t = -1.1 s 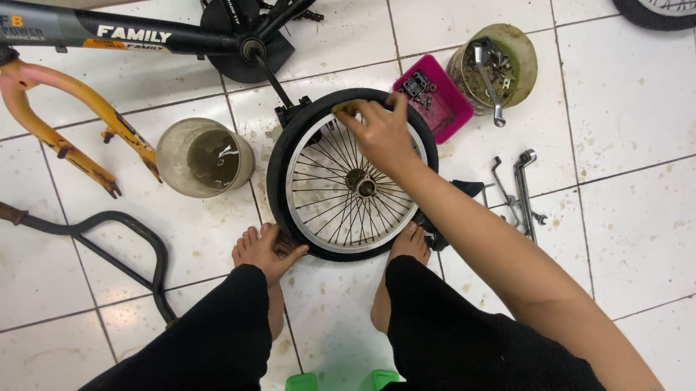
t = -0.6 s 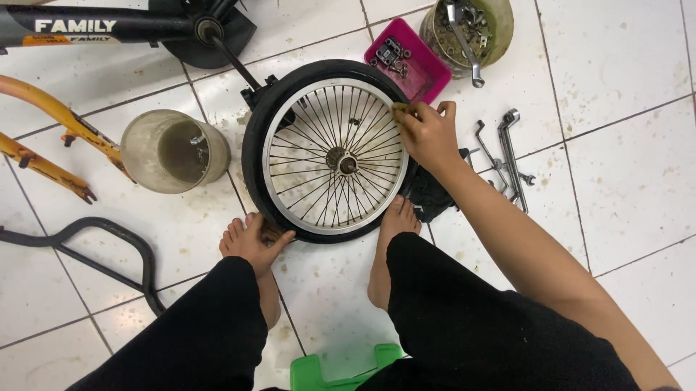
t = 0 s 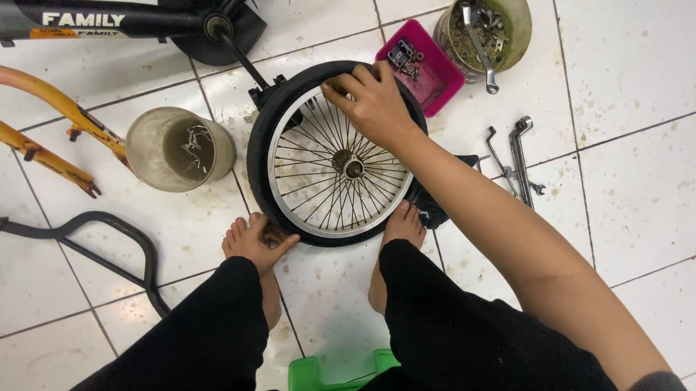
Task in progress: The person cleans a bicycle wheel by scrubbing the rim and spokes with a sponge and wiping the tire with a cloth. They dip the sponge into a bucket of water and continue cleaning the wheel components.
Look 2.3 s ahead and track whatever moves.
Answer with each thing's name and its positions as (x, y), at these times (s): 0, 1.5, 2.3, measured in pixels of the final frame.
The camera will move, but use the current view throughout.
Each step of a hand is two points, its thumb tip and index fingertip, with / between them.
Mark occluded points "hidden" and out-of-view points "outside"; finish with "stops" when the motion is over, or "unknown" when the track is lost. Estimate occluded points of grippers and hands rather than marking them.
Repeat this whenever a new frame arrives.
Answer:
small olive-green sponge: (331, 85) (416, 158) (382, 218)
right hand: (345, 89)/(327, 84) (422, 162)/(418, 159) (383, 226)/(384, 222)

